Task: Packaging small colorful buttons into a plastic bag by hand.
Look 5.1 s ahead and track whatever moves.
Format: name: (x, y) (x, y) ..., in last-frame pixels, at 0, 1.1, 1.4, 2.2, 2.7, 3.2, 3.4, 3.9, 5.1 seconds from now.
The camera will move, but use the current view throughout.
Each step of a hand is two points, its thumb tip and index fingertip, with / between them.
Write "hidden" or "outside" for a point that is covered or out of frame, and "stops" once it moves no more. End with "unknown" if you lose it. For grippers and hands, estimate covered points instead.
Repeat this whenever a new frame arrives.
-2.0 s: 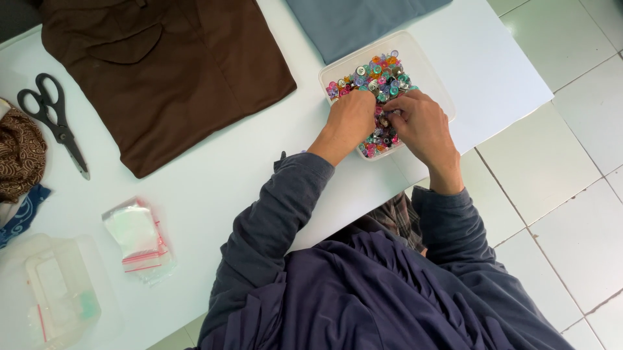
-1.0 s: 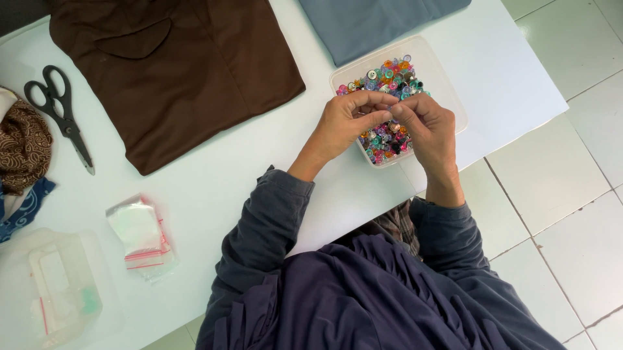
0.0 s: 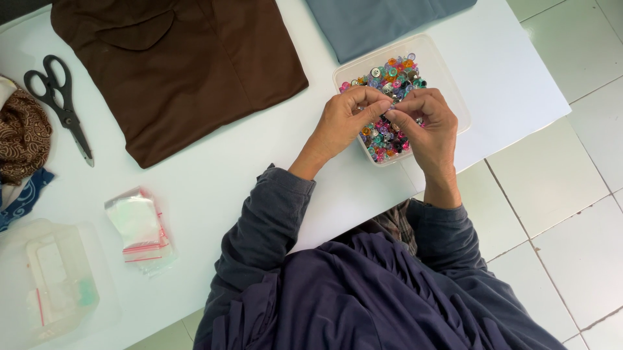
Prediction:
small translucent purple button: (391, 106) (388, 113) (367, 127) (310, 163) (309, 162) hidden hidden hidden hidden
left hand: (386, 103)/(389, 103) (388, 116)/(391, 105) (372, 132)/(374, 119) (300, 169)/(303, 154) (298, 168)/(301, 154) (318, 148)/(325, 136) (360, 131)/(370, 128) (369, 124)/(370, 120) (381, 75)/(376, 76)
right hand: (388, 109)/(396, 108) (388, 108)/(389, 113) (370, 126)/(373, 123) (319, 166)/(318, 157) (321, 164)/(316, 155) (336, 171)/(331, 164) (389, 133)/(382, 128) (398, 129)/(394, 102) (423, 94)/(401, 75)

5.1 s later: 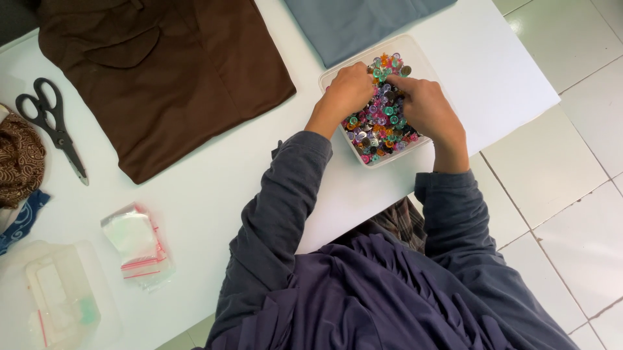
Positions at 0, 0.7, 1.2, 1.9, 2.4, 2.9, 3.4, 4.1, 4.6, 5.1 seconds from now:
small translucent purple button: hidden hidden hidden (382, 102) (385, 105) (383, 111) (385, 112) (386, 105) (388, 114) (387, 113)
left hand: (368, 78)/(364, 78) (373, 100)/(386, 99) (360, 93)/(376, 83) (376, 102)/(381, 100) (383, 110)/(381, 103) (378, 105)/(381, 114) (382, 109)/(382, 115) (378, 108)/(381, 105) (383, 117)/(386, 115) (381, 115)/(383, 109)
right hand: (410, 94)/(387, 77) (418, 100)/(392, 91) (384, 107)/(383, 100) (379, 106)/(381, 94) (389, 105)/(385, 96) (375, 115)/(385, 104) (377, 115)/(388, 106) (387, 108)/(391, 94) (380, 114)/(387, 104) (382, 117)/(392, 108)

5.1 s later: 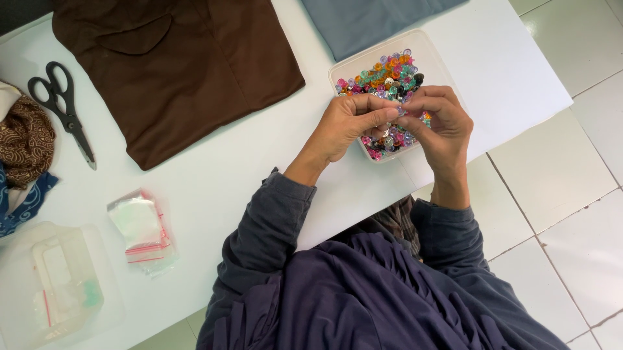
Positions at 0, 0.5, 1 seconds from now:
small translucent purple button: (401, 111) (399, 110) (357, 129)
left hand: (394, 113)/(397, 107) (392, 114)/(393, 107) (355, 133)/(353, 124)
right hand: (396, 115)/(406, 106) (398, 110)/(401, 101) (358, 130)/(358, 121)

